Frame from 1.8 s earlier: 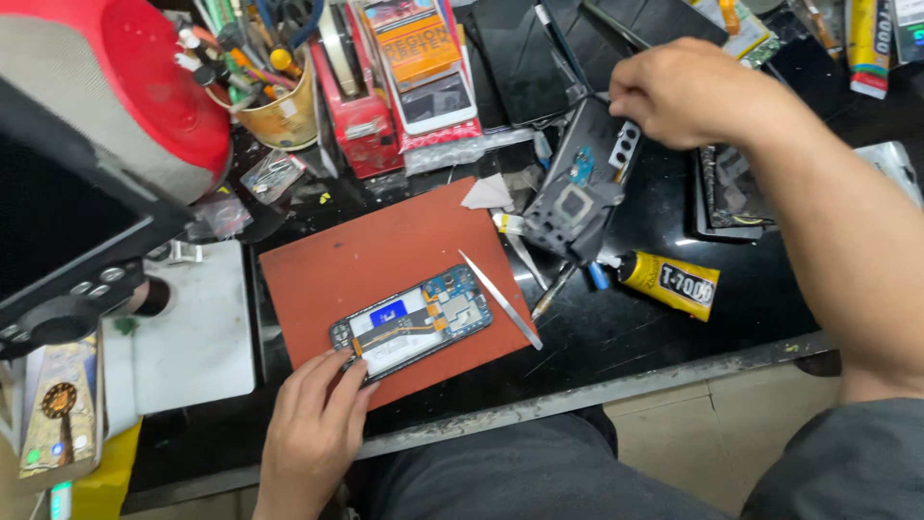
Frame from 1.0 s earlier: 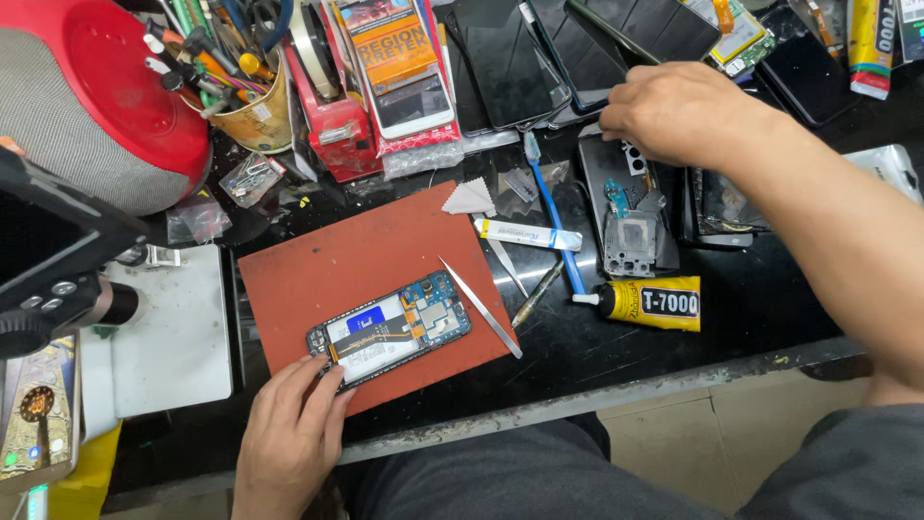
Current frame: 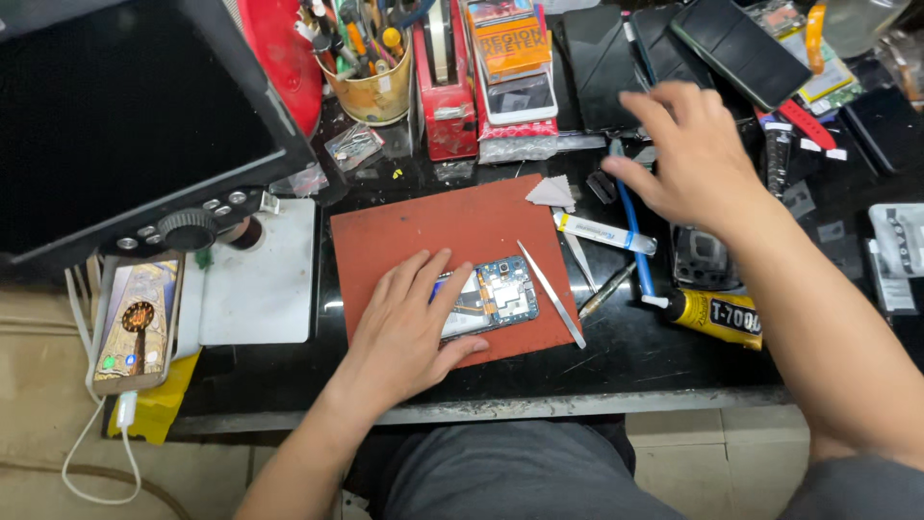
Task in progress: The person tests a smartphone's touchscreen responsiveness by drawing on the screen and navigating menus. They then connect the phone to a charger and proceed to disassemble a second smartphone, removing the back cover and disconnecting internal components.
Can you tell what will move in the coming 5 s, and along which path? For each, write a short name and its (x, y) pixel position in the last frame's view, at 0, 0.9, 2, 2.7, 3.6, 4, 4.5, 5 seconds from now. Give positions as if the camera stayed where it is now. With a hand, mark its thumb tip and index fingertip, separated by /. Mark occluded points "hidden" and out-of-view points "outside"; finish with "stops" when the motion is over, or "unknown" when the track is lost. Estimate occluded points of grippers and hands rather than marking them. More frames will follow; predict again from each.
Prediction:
opened smartphone with blue circuit board: (459, 302) (461, 300) (473, 296) (449, 272) (487, 212) (474, 274) (466, 282) (470, 286)
left hand: (485, 344)/(466, 269) (467, 338)/(450, 275) (486, 331)/(475, 264) (462, 310)/(441, 245) (497, 267)/(445, 195) (458, 248)/(460, 225) (452, 242)/(450, 245) (453, 248)/(450, 247)
right hand: (611, 166)/(627, 99) (631, 159)/(649, 93) (635, 243)/(655, 197) (629, 232)/(644, 191) (524, 233)/(499, 248) (509, 261)/(483, 286) (486, 287)/(460, 269) (501, 260)/(481, 279)

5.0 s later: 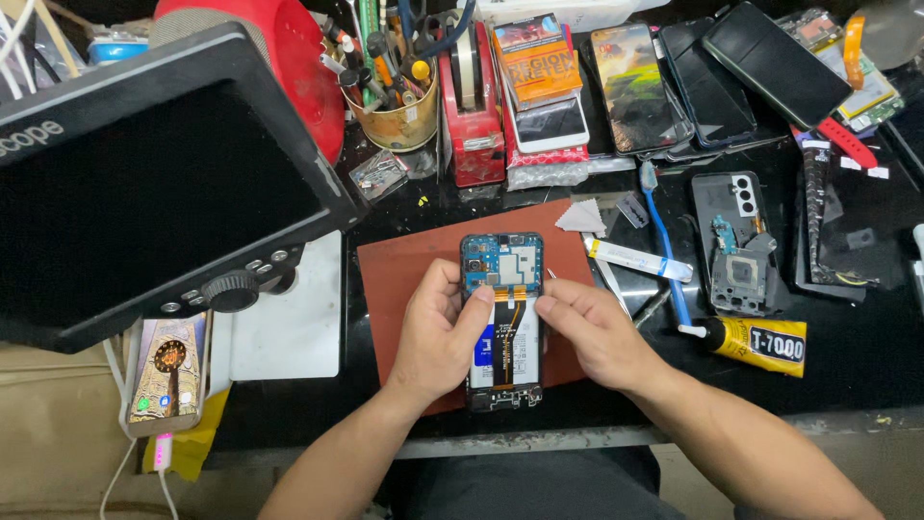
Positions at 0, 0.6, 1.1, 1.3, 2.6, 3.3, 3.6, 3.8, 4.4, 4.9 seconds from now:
opened smartphone with blue circuit board: (502, 321) (520, 300) (514, 300) (510, 299) (439, 278) (409, 289) (385, 298) (391, 295) (468, 274) (458, 280)
left hand: (488, 289)/(484, 286) (510, 316)/(509, 279) (517, 324)/(515, 294) (518, 318)/(515, 293) (453, 271)/(447, 240) (459, 281)/(451, 245) (458, 283)/(452, 246) (457, 281)/(453, 247) (460, 280)/(456, 245) (451, 275)/(450, 243)
right hand: (536, 297)/(515, 316) (561, 295)/(542, 315) (559, 293)/(554, 322) (556, 292)/(553, 319) (537, 330)/(513, 291) (534, 330)/(510, 290) (532, 329)/(510, 290) (534, 329)/(511, 292) (527, 334)/(507, 296) (527, 323)/(512, 285)

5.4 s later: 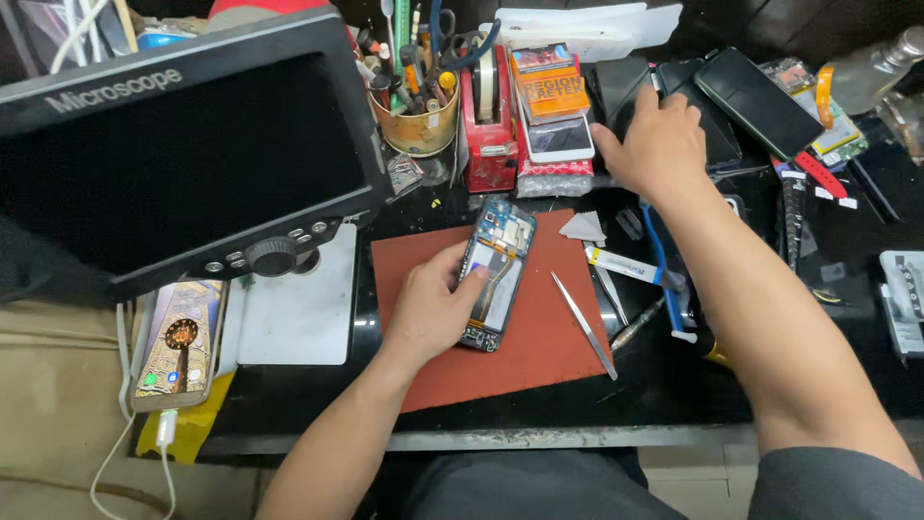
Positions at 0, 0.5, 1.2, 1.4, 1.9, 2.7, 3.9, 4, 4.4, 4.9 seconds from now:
Oppo smartphone with exposed silver battery: (624, 95) (640, 93) (631, 227) (598, 263) (582, 295) (582, 294) (583, 282) (580, 274) (557, 271) (547, 276)
left hand: (481, 268)/(487, 246) (478, 277)/(463, 254) (487, 275)/(466, 234) (540, 324)/(551, 269) (536, 337)/(569, 281) (520, 347)/(552, 294) (526, 341)/(531, 296) (521, 314)/(514, 279) (538, 311)/(535, 292) (524, 290)/(518, 311)
right hand: (598, 128)/(647, 98) (618, 114)/(662, 78) (694, 217)/(598, 199) (654, 244)/(572, 249) (637, 275)/(560, 270) (637, 270)/(557, 273) (634, 267)/(566, 258) (627, 261)/(559, 258) (601, 275)/(564, 264) (587, 280)/(552, 264)

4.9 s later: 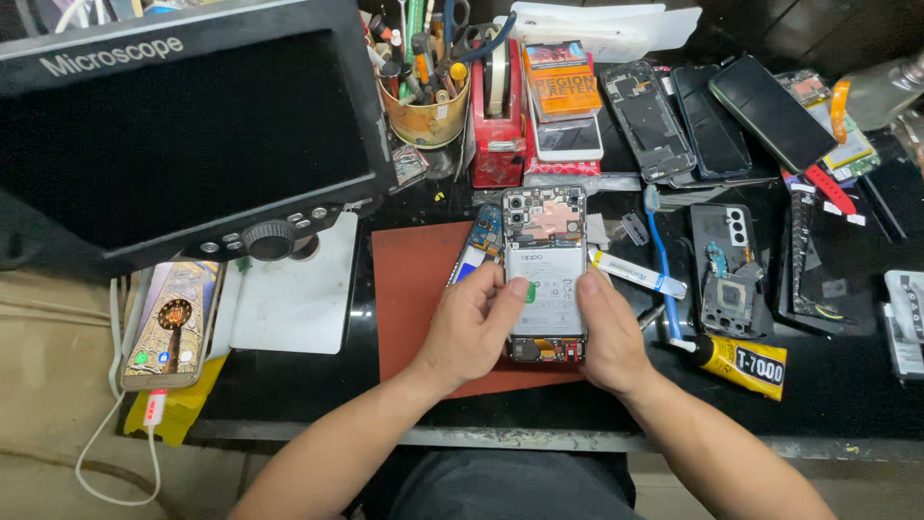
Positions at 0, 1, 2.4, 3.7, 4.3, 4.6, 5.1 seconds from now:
Oppo smartphone with exposed silver battery: (546, 274) (543, 278) (539, 261) (706, 129) (659, 105) (645, 102) (642, 121)
left hand: (521, 287)/(515, 308) (516, 298)/(507, 315) (528, 310)/(529, 286) (454, 262)/(456, 220) (451, 258)/(446, 217) (447, 257)/(444, 220) (457, 266)/(452, 232)
right hand: (586, 281)/(552, 263) (581, 284)/(547, 258) (547, 306)/(530, 271) (731, 135)/(715, 92) (617, 122)/(662, 104) (609, 120)/(652, 113) (647, 116)/(696, 110)

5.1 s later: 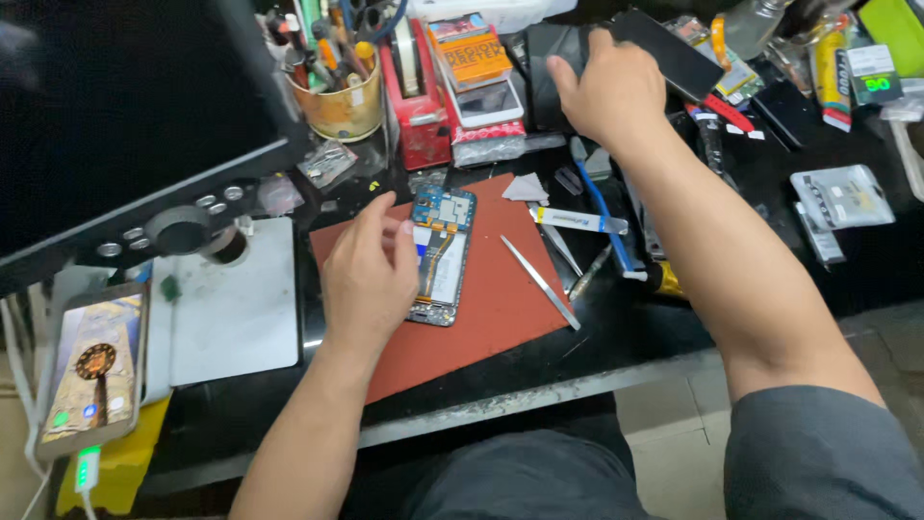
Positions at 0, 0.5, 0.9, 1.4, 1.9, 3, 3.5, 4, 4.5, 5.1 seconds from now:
opened smartphone with blue circuit board: (437, 256) (437, 256) (437, 256) (437, 256) (437, 251) (453, 217) (480, 228) (471, 254) (475, 277) (469, 286)
silver metal tweezers: (541, 283) (541, 283) (541, 283) (541, 283) (541, 283) (594, 214) (573, 216) (596, 237) (557, 229) (484, 249)
left hand: (403, 229)/(392, 197) (421, 229)/(412, 206) (427, 229)/(411, 203) (444, 236)/(428, 209) (483, 267)/(429, 200) (470, 256)/(424, 183) (491, 262)/(467, 200) (480, 296)/(464, 203) (486, 316)/(462, 219) (426, 277)/(415, 223)
right hand: (556, 60)/(599, 50) (666, 131)/(671, 120) (731, 122)/(727, 115) (810, 105)/(799, 104) (605, 227)/(610, 201) (598, 233)/(589, 206) (570, 217)/(566, 200) (589, 230)/(599, 221) (551, 237)/(546, 223) (498, 253)/(499, 248)

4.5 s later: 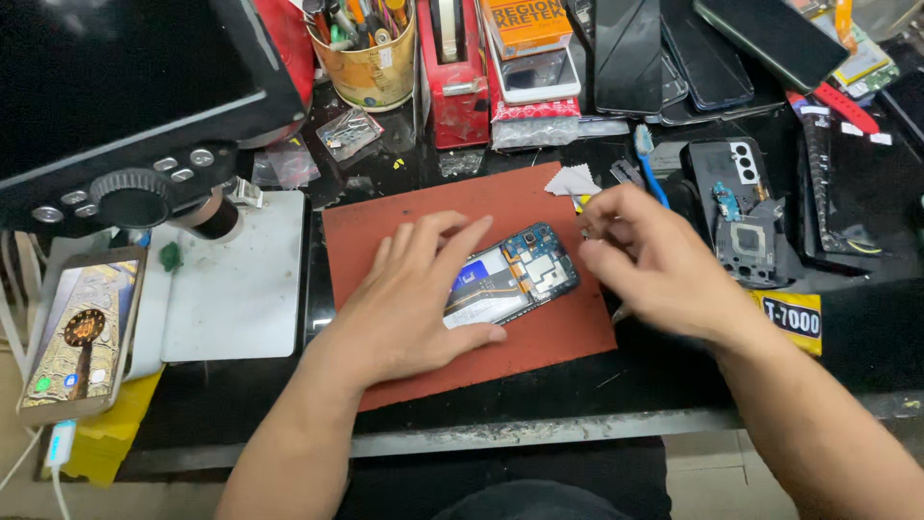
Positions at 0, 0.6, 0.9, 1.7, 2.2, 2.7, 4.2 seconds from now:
silver metal tweezers: (599, 238) (509, 253) (504, 248) (514, 255) (508, 276) (496, 246) (582, 296)
left hand: (500, 336)/(484, 218) (435, 281)/(430, 216) (415, 271)/(420, 215) (412, 269)/(421, 217) (412, 269)/(418, 218) (412, 270)/(422, 217) (495, 316)/(517, 300)
right hand: (590, 249)/(586, 232) (524, 261)/(526, 255) (522, 262)/(524, 261) (528, 278)/(532, 272) (536, 278)/(525, 273) (518, 274)/(524, 269) (588, 306)/(592, 302)

